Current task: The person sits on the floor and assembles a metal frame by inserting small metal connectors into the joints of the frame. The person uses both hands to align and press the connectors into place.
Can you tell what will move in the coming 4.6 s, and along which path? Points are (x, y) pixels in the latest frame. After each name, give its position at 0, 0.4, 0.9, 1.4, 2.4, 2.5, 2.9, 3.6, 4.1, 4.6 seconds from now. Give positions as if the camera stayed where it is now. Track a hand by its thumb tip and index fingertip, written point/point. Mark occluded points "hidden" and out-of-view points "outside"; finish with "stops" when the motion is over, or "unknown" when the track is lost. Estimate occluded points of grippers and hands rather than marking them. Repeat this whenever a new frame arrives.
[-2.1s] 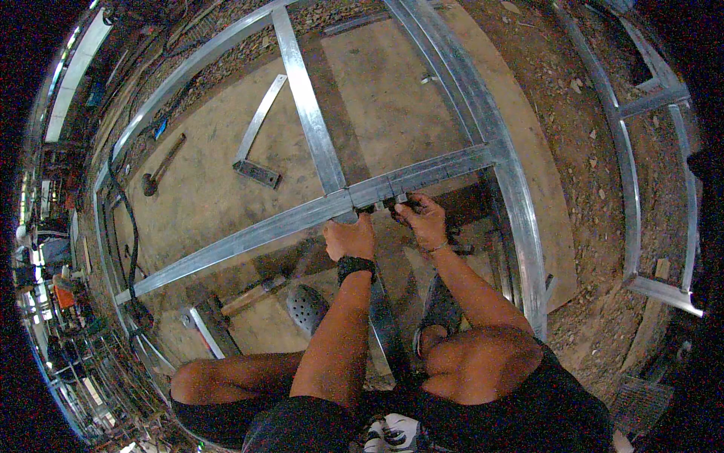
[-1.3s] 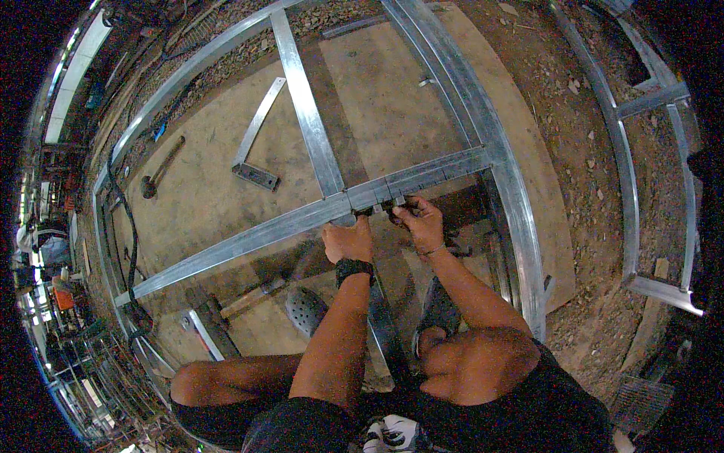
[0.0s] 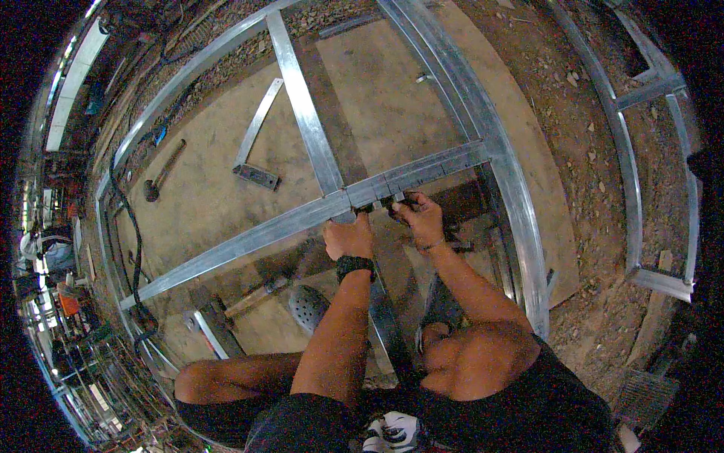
small silver metal latch piece: (395, 200) (394, 201) (394, 201) (393, 200) (386, 208) (386, 207) (397, 203) (432, 208) (434, 214) (426, 220)
dark metal latch plate with pin: (364, 210) (363, 210) (363, 209) (363, 209) (363, 214) (364, 213) (372, 212) (404, 219) (410, 227) (391, 230)
left hand: (362, 211)/(336, 221) (363, 216)/(336, 227) (361, 214)/(336, 226) (362, 217)/(336, 226) (362, 215)/(333, 226) (362, 216)/(333, 225) (361, 230)/(326, 224) (404, 218)/(406, 205) (432, 236)/(429, 219) (420, 230)/(411, 219)
right hand: (393, 206)/(398, 196) (392, 206)/(397, 199) (390, 206)/(394, 199) (393, 204)/(396, 195) (377, 214)/(380, 208) (378, 213)/(382, 207) (392, 206)/(394, 199) (429, 215)/(430, 211) (441, 222)/(440, 213) (435, 229)/(428, 217)

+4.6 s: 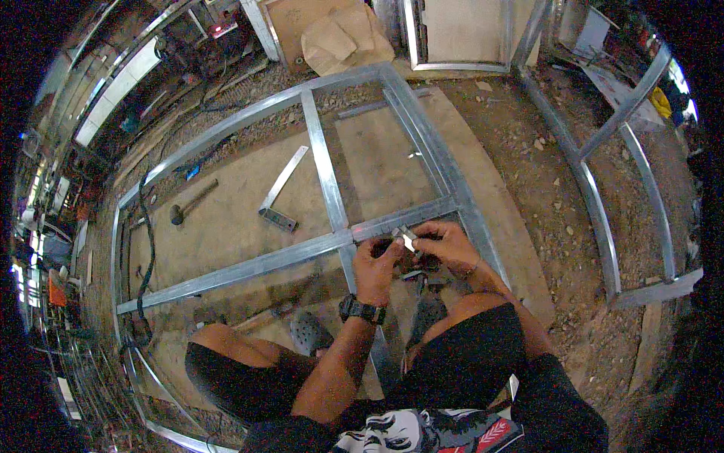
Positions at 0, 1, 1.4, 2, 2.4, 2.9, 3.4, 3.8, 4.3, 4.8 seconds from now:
small silver metal latch piece: (407, 239) (387, 243) (389, 246) (376, 246) (378, 242) (383, 248) (370, 263) (365, 273) stops
dark metal latch plate with pin: (384, 245) (355, 274) (342, 266) (349, 272) (349, 245) stops
left hand: (403, 242)/(397, 239) (365, 271)/(360, 261) (353, 264)/(347, 255) (355, 274)/(346, 260) (358, 257)/(334, 226) (356, 256)/(335, 218) (358, 255)/(333, 214) (361, 257)/(331, 213) stops
right hand: (413, 245)/(410, 240) (400, 258)/(399, 250) (400, 262)/(398, 254) (379, 261)/(382, 253) (376, 261)/(380, 250) (379, 260)/(390, 248) (361, 278)/(362, 275) (366, 298)/(367, 285) (373, 276)/(375, 268) (367, 254)/(366, 261)

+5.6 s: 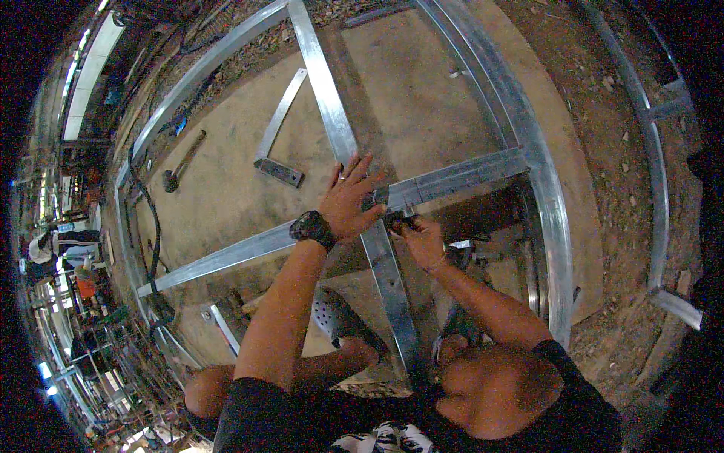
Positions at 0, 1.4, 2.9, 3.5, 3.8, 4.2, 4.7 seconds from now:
left hand: (383, 211)/(385, 171) (388, 217)/(356, 163) (398, 222)/(381, 178) (397, 222)/(379, 183) (401, 221)/(384, 181) (404, 221)/(383, 180) (407, 221)/(383, 181)

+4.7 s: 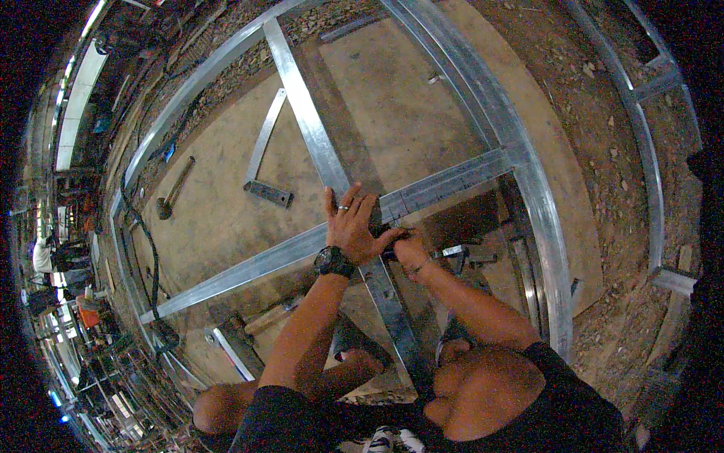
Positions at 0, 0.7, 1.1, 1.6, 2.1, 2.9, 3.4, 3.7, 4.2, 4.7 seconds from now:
small silver metal latch piece: (382, 290) (382, 290) (382, 290) (382, 290) (382, 290) (382, 290) (382, 290) (382, 290) (384, 286) (434, 228)
right hand: (392, 241)/(386, 234) (390, 247)/(381, 242) (392, 246)/(383, 241) (392, 249)/(382, 241) (390, 247)/(383, 241) (401, 238)/(397, 235) (397, 222)/(399, 224) (398, 224)/(399, 224) (386, 285)/(392, 270) (430, 241)/(437, 235)

